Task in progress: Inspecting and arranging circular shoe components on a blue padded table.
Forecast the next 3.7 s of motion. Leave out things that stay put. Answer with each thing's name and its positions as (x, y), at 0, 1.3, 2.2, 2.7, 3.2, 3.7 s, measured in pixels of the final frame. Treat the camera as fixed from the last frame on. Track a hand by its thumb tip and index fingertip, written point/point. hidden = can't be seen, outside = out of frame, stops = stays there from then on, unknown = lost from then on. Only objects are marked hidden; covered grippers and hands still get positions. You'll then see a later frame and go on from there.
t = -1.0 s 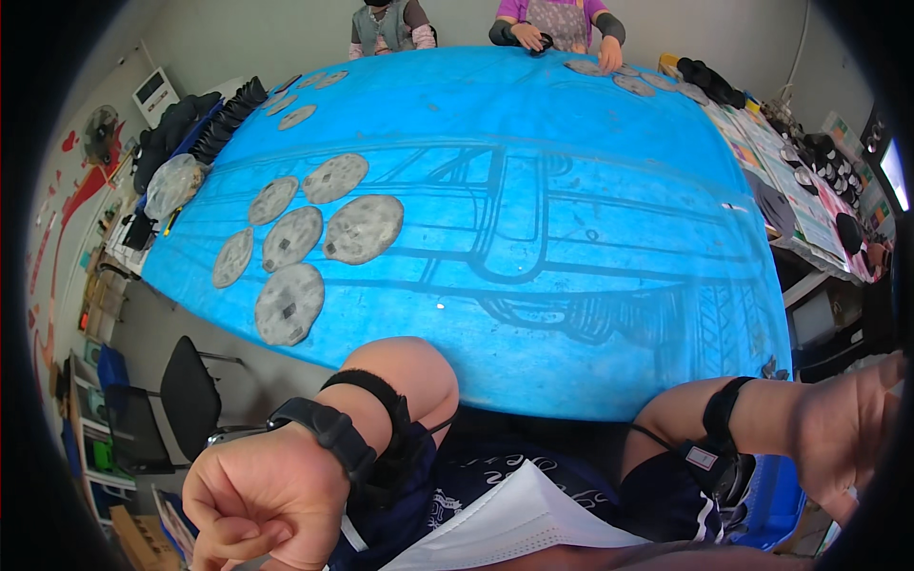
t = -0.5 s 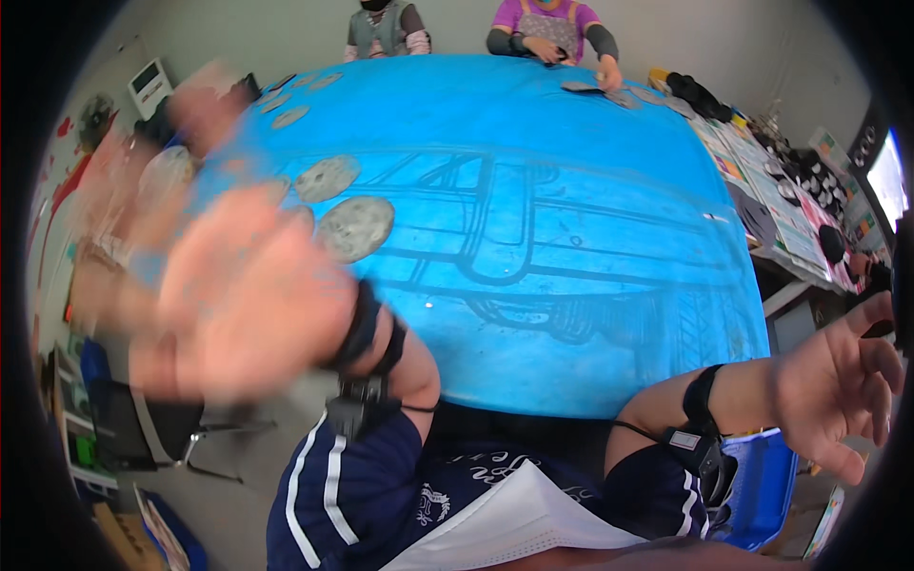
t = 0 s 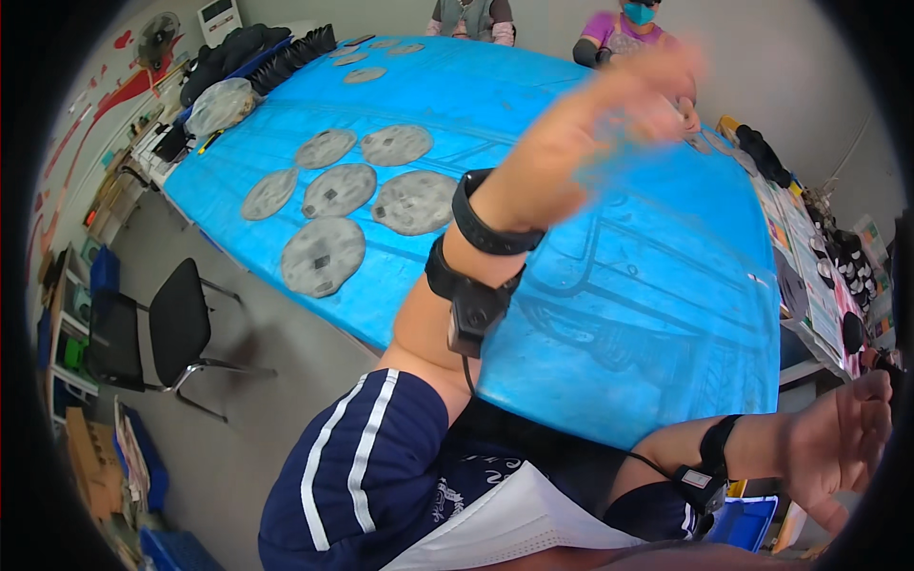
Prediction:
left hand: (642, 163)/(694, 79) (295, 570)/outside outside outside outside (411, 569)/(357, 559)

